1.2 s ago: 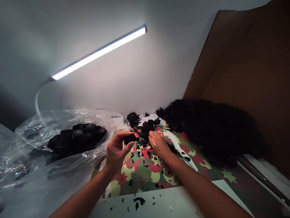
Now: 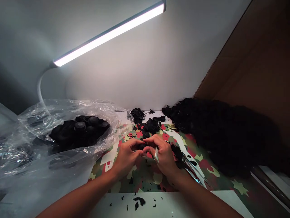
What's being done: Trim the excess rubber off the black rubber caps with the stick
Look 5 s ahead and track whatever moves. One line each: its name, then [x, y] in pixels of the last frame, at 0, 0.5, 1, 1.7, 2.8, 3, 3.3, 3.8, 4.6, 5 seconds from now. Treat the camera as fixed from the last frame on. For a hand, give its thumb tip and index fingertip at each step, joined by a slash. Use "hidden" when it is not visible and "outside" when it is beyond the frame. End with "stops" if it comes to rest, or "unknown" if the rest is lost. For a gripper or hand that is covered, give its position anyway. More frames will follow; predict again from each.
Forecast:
white trimming stick: [156, 154] [154, 148] [175, 129] [160, 138] [142, 167] [147, 155] [182, 127] [166, 135] [182, 145] [169, 157]
black rubber cap: [141, 147] [144, 149] [157, 172] [143, 148] [141, 151] [142, 149] [146, 152] [144, 148] [143, 141] [142, 142]
left hand: [144, 151]/[146, 146] [145, 151]/[147, 151] [151, 162]/[153, 168] [144, 147]/[142, 147] [142, 153]/[146, 151] [144, 152]/[145, 151] [147, 151]/[145, 151] [144, 146]/[145, 146] [141, 141]/[141, 139] [141, 141]/[139, 139]
right hand: [146, 146]/[143, 142] [149, 144]/[150, 149] [157, 133]/[159, 140] [149, 142]/[150, 150] [151, 149]/[147, 154] [154, 145]/[152, 149] [167, 127]/[165, 136] [151, 139]/[153, 141] [168, 133]/[152, 139] [149, 145]/[151, 151]

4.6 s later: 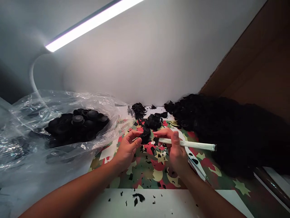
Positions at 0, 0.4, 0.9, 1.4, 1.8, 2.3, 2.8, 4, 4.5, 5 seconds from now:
white trimming stick: [187, 144] [172, 156] [170, 158] [177, 136] [177, 139] [181, 143] [167, 169] [184, 144] [175, 154] [175, 154]
black rubber cap: [144, 138] [144, 139] [142, 140] [147, 144] [144, 139] [143, 137] [143, 142] [145, 146] [144, 144] [144, 144]
left hand: [142, 138]/[141, 136] [142, 138]/[140, 135] [144, 141]/[140, 138] [146, 145]/[144, 140] [142, 139]/[145, 131] [145, 143]/[144, 129] [148, 148]/[144, 136] [148, 146]/[146, 145] stops
right hand: [172, 131]/[154, 137] [151, 143]/[152, 149] [149, 143]/[150, 150] [166, 131]/[166, 135] [161, 134]/[161, 138] [159, 132]/[158, 136] [147, 144]/[152, 157] [166, 128]/[154, 131] [153, 147]/[155, 151] [153, 147]/[155, 152]

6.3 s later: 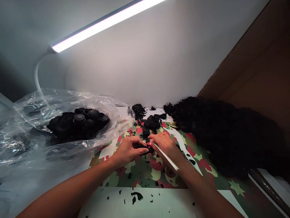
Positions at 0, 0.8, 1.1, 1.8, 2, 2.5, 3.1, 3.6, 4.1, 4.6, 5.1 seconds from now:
white trimming stick: [164, 155] [172, 154] [170, 155] [174, 148] [170, 151] [168, 158] [168, 152] [165, 161] [175, 143] [170, 152] [172, 151]
black rubber cap: [145, 149] [144, 147] [144, 147] [146, 150] [144, 148] [143, 148] [142, 148] [140, 149] [141, 144] [142, 142] [144, 144]
left hand: [149, 150]/[143, 150] [148, 148]/[143, 149] [148, 148]/[143, 149] [149, 150]/[142, 151] [148, 150]/[142, 151] [148, 152]/[142, 152] [146, 151]/[138, 152] [143, 151]/[138, 152] [147, 147]/[143, 143] [147, 149]/[144, 139] [147, 146]/[144, 143]
right hand: [152, 142]/[150, 145] [151, 148]/[153, 153] [151, 149]/[153, 153] [153, 141]/[155, 147] [150, 147]/[152, 153] [148, 148]/[146, 152] [148, 149]/[149, 154] [145, 149]/[143, 153] [157, 134]/[158, 140] [156, 134]/[152, 140] [149, 139]/[153, 149]

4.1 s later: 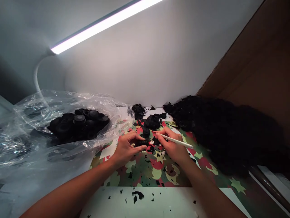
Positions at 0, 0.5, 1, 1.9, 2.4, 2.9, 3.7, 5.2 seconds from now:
white trimming stick: [175, 141] [170, 150] [172, 149] [156, 161] [173, 147] [171, 149] [147, 136] [159, 146]
black rubber cap: [141, 144] [142, 142] [144, 143] [142, 147] [147, 147] hidden hidden hidden
left hand: [147, 146]/[143, 142] [147, 148]/[144, 138] [147, 145]/[144, 142] [147, 147]/[146, 150] [148, 148]/[144, 147] [143, 156]/[157, 162] [139, 140]/[140, 138] [140, 139]/[139, 133]
right hand: [157, 133]/[158, 138] [156, 133]/[152, 138] [149, 138]/[153, 147] [152, 147]/[149, 152] [161, 129]/[163, 139] [159, 134]/[159, 140] [145, 132]/[150, 132] [145, 140]/[146, 145]

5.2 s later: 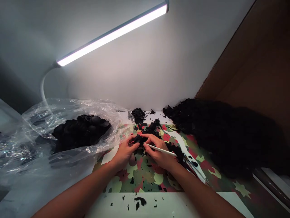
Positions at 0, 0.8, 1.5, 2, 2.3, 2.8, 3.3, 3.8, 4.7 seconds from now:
white trimming stick: [160, 150] [157, 159] [164, 145] [155, 149] [141, 145] [141, 151] [143, 147] [150, 140] [177, 147]
black rubber cap: [140, 140] [137, 143] [141, 142] [142, 142] [137, 141] [137, 144] [139, 146] [142, 150] [140, 148]
left hand: [141, 143]/[140, 138] [143, 146]/[140, 140] [144, 146]/[140, 139] [142, 147]/[142, 139] [138, 145]/[141, 137] [139, 144]/[142, 144] [138, 144]/[142, 148] [141, 152]/[142, 153] [139, 149]/[139, 145]
right hand: [146, 144]/[147, 149] [145, 146]/[143, 149] [155, 136]/[155, 141] [153, 142]/[144, 139] [144, 141]/[139, 139] [147, 140]/[142, 143] [145, 142]/[146, 147] [153, 139]/[149, 142] [156, 137]/[151, 140]

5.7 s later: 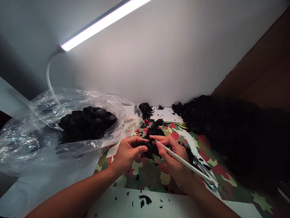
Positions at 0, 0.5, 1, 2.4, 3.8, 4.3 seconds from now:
white trimming stick: [184, 162] [173, 144] [173, 143] [183, 174] [185, 163] [178, 144]
left hand: [148, 147]/[148, 144] [151, 152]/[148, 142] [151, 153]/[149, 143] [148, 148]/[148, 149] [147, 147]/[146, 147] [144, 149]/[149, 137]
right hand: [158, 144]/[159, 151] [156, 146]/[155, 154] [155, 142]/[158, 154] [155, 155]/[155, 162] [156, 150]/[159, 158] [162, 140]/[156, 140]

